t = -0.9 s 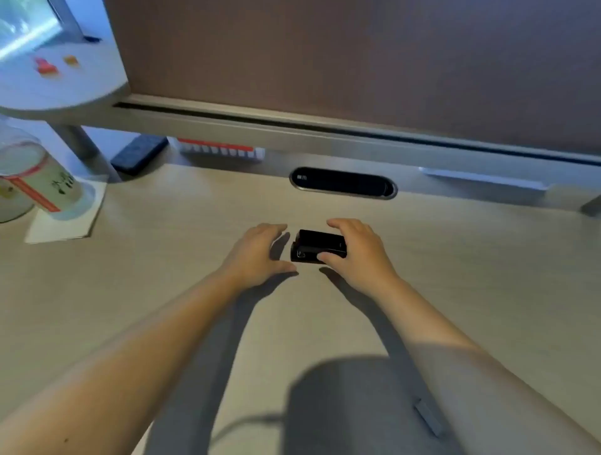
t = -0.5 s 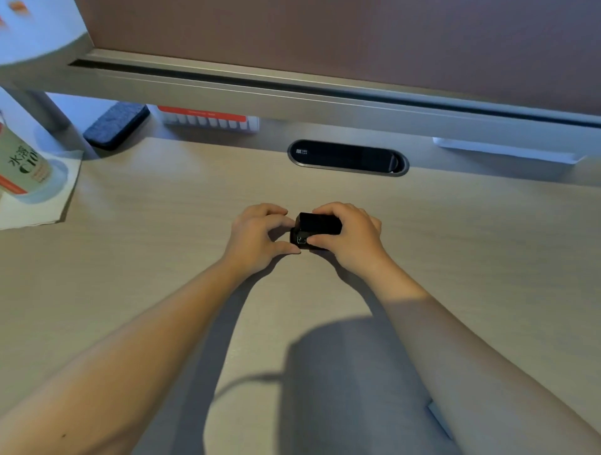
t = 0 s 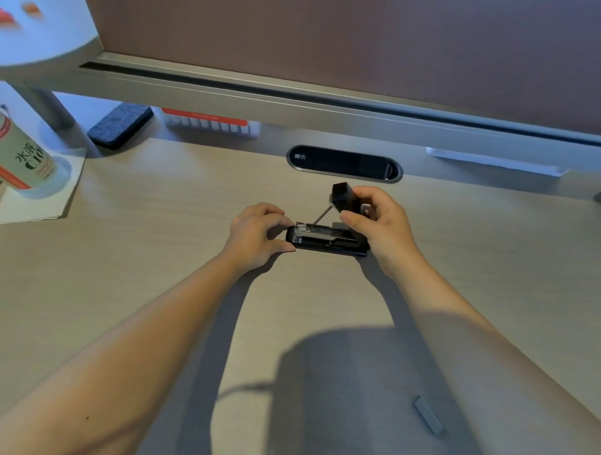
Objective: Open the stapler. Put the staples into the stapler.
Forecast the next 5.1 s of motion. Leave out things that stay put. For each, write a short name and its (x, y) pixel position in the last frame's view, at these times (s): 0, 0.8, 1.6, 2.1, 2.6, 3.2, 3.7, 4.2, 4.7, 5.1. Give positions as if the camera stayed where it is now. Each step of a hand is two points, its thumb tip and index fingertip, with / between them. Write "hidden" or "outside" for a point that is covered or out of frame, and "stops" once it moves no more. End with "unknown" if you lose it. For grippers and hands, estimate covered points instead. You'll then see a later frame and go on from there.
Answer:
black stapler: (332, 235) (356, 252) (361, 321) (367, 379) (360, 443) (353, 439) (353, 439) (349, 430) stops
silver strip of staples: (428, 415) (428, 415) (428, 415) (412, 424) (339, 435) (331, 428) (332, 438) (316, 437) (296, 434) (296, 434)
left hand: (293, 244)/(291, 223) (289, 255)/(288, 234) (316, 322)/(302, 307) (322, 376)/(306, 353) (311, 428)/(305, 400) (310, 425)/(306, 392) (311, 426)/(308, 391) (311, 421)/(307, 391) (284, 411)/(282, 385) (292, 409)/(286, 381)
right hand: (340, 214)/(341, 194) (426, 254)/(434, 229) (416, 374)/(447, 333) (416, 428)/(414, 408) (344, 438)/(341, 405) (335, 425)/(331, 396) (343, 435)/(347, 417) (326, 435)/(317, 404) (396, 427)/(449, 384) (412, 420)/(451, 386)

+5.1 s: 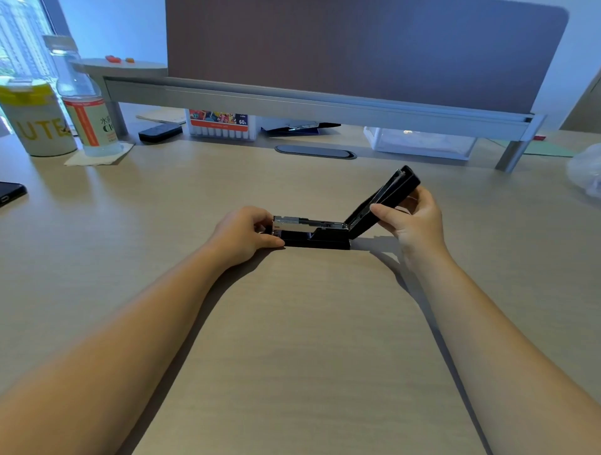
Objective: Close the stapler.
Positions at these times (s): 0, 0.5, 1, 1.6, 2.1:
black stapler: (331, 233) (320, 226) (320, 227) (320, 228) (319, 222)
left hand: (284, 237)/(280, 228) (293, 237)/(290, 225) (291, 193)/(290, 212) (289, 206)/(289, 217) (294, 233)/(280, 217)
right hand: (368, 206)/(390, 184) (319, 215)/(312, 178) (331, 239)/(338, 210) (333, 241)/(338, 214) (335, 237)/(350, 212)

